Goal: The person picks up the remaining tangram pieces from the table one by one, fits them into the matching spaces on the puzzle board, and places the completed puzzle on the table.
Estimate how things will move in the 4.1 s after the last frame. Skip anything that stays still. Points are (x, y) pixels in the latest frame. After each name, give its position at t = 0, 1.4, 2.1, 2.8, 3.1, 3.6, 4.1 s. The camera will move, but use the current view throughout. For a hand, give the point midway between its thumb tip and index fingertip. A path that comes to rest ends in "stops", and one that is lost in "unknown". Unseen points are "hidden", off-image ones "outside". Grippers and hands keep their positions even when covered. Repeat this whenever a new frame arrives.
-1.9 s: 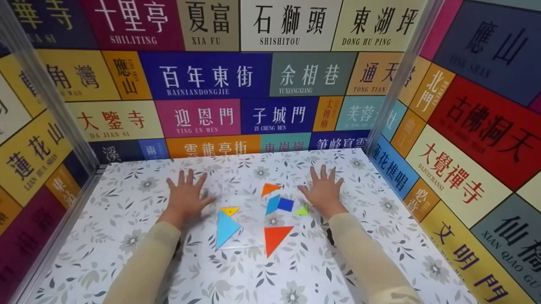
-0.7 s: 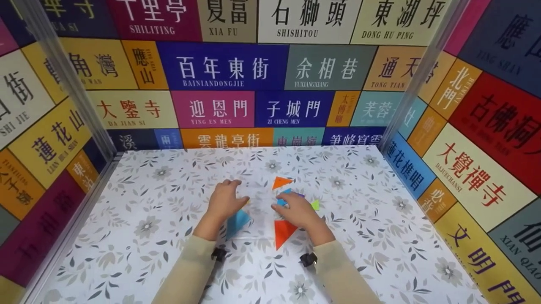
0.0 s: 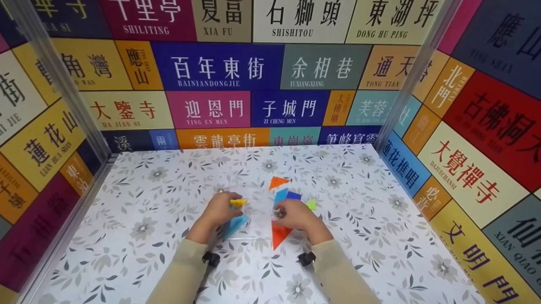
left hand: (247, 201) (243, 212) stops
right hand: (278, 212) (282, 221) (283, 222) (284, 227) stops

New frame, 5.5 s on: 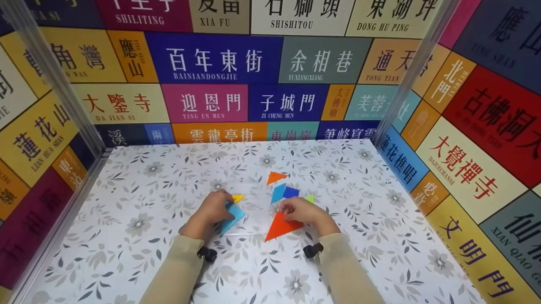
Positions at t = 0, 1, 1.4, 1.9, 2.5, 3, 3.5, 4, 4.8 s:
large orange triangle tangram piece: (281, 226) (278, 219) (267, 213) (258, 218) (253, 221) (251, 223) (247, 226) stops
right hand: (287, 212) (286, 205) (276, 200) (269, 205) (263, 208) (261, 211) (258, 213) stops

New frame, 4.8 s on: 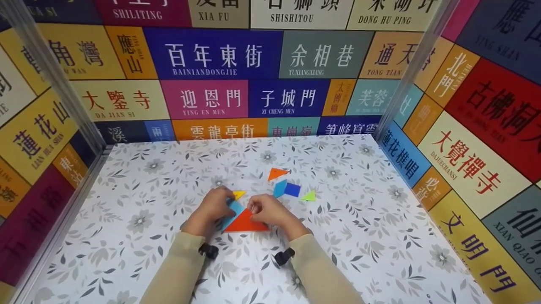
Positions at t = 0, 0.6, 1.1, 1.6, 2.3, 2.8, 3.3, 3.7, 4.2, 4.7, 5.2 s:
right hand: (256, 210) (256, 210) (256, 213) (255, 213) (257, 216) (257, 215) (258, 215) (257, 214) (258, 210) (267, 197) (277, 187)

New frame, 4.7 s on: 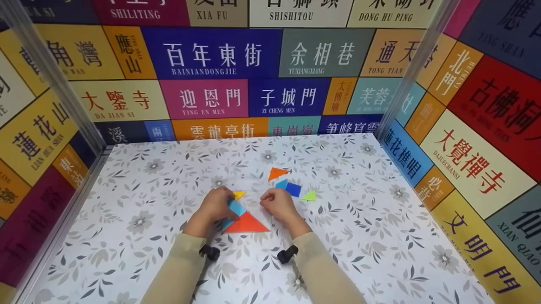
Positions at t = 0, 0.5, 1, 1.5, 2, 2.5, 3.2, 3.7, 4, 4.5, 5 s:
light blue parallelogram tangram piece: (281, 186) (277, 191) (279, 194) (281, 197) (282, 198) (282, 200) (283, 201) (282, 195) (282, 194) (280, 198) (276, 198)
right hand: (267, 198) (277, 187) (283, 194) (287, 198) (288, 198) (288, 200) (292, 195) (290, 193) (289, 192) (287, 191) (282, 189)

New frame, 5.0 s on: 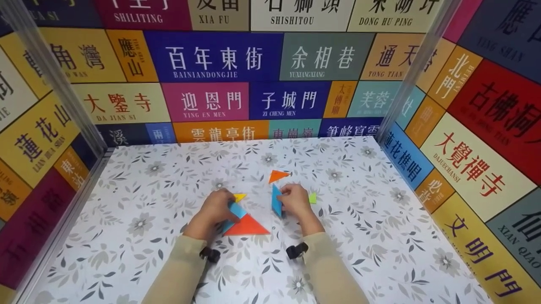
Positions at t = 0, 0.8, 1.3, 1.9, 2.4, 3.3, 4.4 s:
light blue parallelogram tangram piece: (276, 200) (271, 204) (268, 209) (263, 213) (264, 215) stops
right hand: (283, 191) (279, 195) (275, 199) (272, 205) (272, 208) stops

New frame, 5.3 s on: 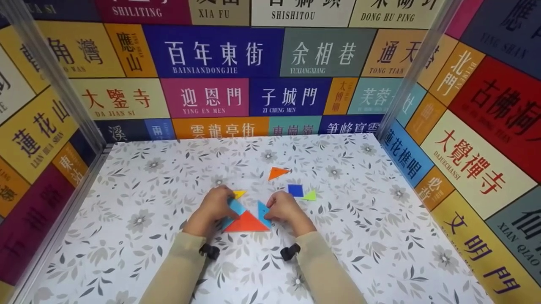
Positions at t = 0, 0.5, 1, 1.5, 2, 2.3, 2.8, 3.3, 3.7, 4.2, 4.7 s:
right hand: (272, 208) (272, 207) (271, 205) (274, 200) (281, 193) (283, 189) (287, 184) (292, 181) (292, 188) stops

